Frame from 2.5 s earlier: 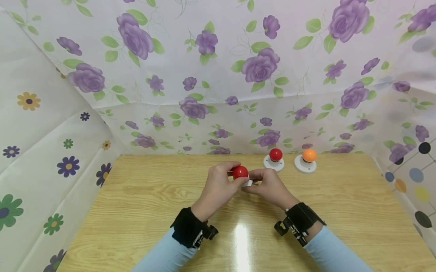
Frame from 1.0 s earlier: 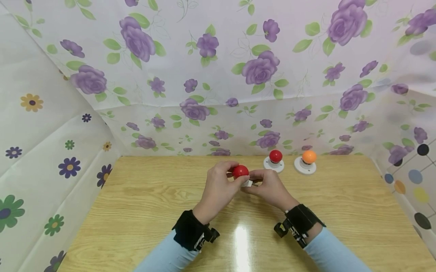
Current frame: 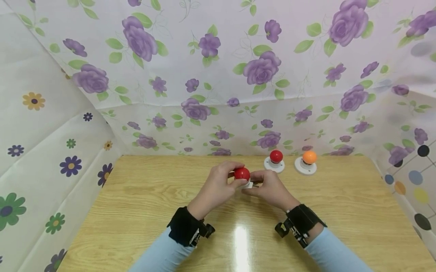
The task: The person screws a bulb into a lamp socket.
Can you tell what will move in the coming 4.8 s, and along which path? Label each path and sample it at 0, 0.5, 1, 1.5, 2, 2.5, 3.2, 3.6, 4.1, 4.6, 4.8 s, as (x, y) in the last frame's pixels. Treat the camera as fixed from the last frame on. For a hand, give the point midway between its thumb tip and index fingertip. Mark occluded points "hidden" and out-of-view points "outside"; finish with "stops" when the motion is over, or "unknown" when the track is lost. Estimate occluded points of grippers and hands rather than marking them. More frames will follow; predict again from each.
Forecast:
red light bulb: (242, 175) (241, 171) (240, 171) (240, 172) (243, 170) (241, 170) (240, 172) (241, 173) (241, 168) (244, 156) (244, 154)
white lamp socket: (248, 185) (248, 182) (247, 182) (247, 182) (249, 181) (247, 182) (248, 183) (248, 184) (247, 179) (245, 166) (245, 163)
left hand: (243, 173) (242, 168) (241, 169) (241, 170) (242, 167) (243, 168) (242, 171) (243, 173) (241, 167) (224, 164) (221, 167)
right hand: (240, 184) (239, 181) (238, 182) (238, 183) (240, 180) (238, 182) (239, 183) (239, 184) (238, 178) (239, 166) (240, 163)

